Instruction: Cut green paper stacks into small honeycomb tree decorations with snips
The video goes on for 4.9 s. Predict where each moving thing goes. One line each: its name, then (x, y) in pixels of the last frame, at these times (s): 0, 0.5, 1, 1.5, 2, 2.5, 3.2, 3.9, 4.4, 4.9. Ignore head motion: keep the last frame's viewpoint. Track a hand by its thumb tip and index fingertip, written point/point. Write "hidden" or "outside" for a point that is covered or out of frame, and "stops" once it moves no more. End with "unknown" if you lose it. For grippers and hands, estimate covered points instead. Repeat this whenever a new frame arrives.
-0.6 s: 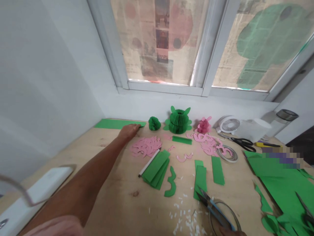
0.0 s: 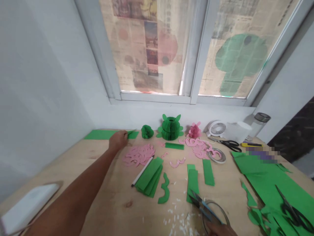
wide green paper strip: (114, 134) (124, 123) outside outside outside (169, 226) (175, 223) (158, 196) (137, 192) (128, 193)
left hand: (126, 135)/(127, 136) (119, 124)/(119, 121) (169, 207)/(168, 190) (169, 187)/(168, 179) (150, 187)/(148, 180) unknown

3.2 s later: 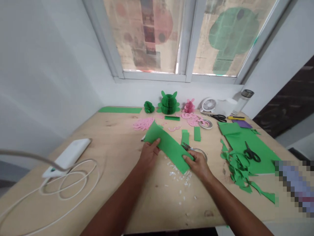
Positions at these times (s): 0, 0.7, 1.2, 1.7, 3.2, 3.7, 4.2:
wide green paper strip: (168, 146) (157, 136) (145, 132) (139, 132) (147, 131) (147, 131) (143, 132)
left hand: (161, 139)/(160, 135) (144, 133)/(143, 128) (136, 132)/(134, 127) (136, 132)/(136, 127) (128, 131)/(133, 124) (131, 131)/(132, 125) (132, 132)/(132, 125)
right hand: (183, 157)/(184, 161) (182, 220)/(169, 209) (175, 204)/(160, 203) outside/(154, 214) (167, 207)/(163, 186) (175, 233)/(168, 206) (190, 235)/(182, 207)

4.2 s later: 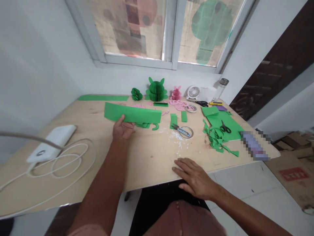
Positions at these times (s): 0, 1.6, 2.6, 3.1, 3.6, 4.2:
wide green paper strip: (133, 115) (152, 122) (137, 138) stops
left hand: (123, 114)/(122, 108) (138, 115)/(139, 110) (155, 141)/(154, 135) (156, 144)/(154, 137) (152, 143)/(149, 140) (151, 147)/(146, 138)

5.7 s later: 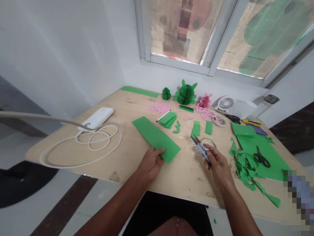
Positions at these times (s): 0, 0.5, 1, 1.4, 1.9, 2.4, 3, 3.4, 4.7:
wide green paper strip: (156, 138) (156, 138) (156, 139) (157, 140) (158, 139) (158, 139) (160, 140) (160, 140) (163, 141)
blue-handled thread snips: (202, 149) (196, 160) (188, 168) (183, 170) (182, 171) (180, 167) stops
left hand: (167, 149)/(166, 142) (167, 150)/(165, 142) (166, 149)/(165, 141) (169, 151)/(168, 145) (171, 152)/(170, 147) (174, 153)/(172, 148) (175, 154)/(173, 151) stops
right hand: (207, 150)/(204, 145) (193, 167)/(189, 161) (191, 167)/(182, 172) (187, 169)/(179, 176) (187, 168)/(181, 175) (186, 165)/(180, 171) (185, 163)/(180, 172) (185, 162)/(180, 173) (183, 166)/(179, 172)

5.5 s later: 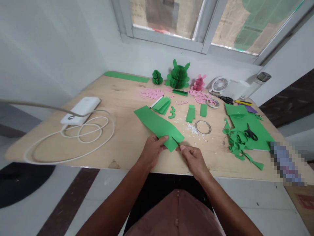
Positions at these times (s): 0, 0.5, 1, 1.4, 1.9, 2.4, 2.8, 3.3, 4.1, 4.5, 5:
wide green paper strip: (159, 127) (158, 126) (160, 126) (161, 128) (162, 128) (162, 128) (163, 128) (164, 129) (166, 131) stops
right hand: (180, 146)/(176, 153) (181, 147)/(176, 153) (181, 145)/(185, 161) (181, 144)/(185, 159) (181, 145)/(187, 158) (180, 146)/(186, 159) (180, 146)/(187, 159) (179, 145)/(185, 158) (179, 146)/(183, 157) (179, 146)/(182, 156) (179, 147)/(185, 159)

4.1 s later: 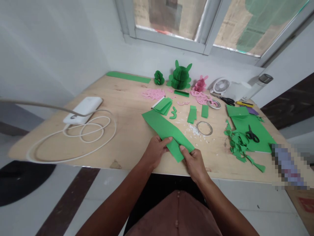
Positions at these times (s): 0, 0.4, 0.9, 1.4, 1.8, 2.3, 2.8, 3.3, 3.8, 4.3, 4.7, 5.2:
wide green paper strip: (168, 132) (168, 132) (169, 132) (167, 132) (162, 129) (158, 128) (158, 128) (158, 128) (157, 128) (157, 128) (155, 129) (154, 130)
blue-handled thread snips: (179, 144) (178, 144) (179, 144) (179, 146) (180, 149) (183, 148) (186, 145) (187, 143) stops
left hand: (176, 138)/(175, 136) (176, 138)/(175, 137) (174, 136)/(173, 133) (171, 134)/(170, 132) (166, 130)/(165, 129) (164, 130)/(161, 128) (165, 131)/(162, 128) (165, 132)/(162, 129) (165, 132)/(161, 129) (173, 134)/(169, 128) (177, 136)/(172, 132) (177, 137)/(172, 134)
right hand: (180, 147)/(185, 158) (181, 147)/(184, 157) (181, 148)/(187, 160) (181, 149)/(187, 161) (182, 152)/(180, 161) (185, 150)/(179, 155) (188, 145)/(181, 151) (189, 143)/(182, 149) (189, 143)/(183, 149) (187, 143)/(183, 152) (188, 143)/(184, 156) (189, 143)/(184, 155)

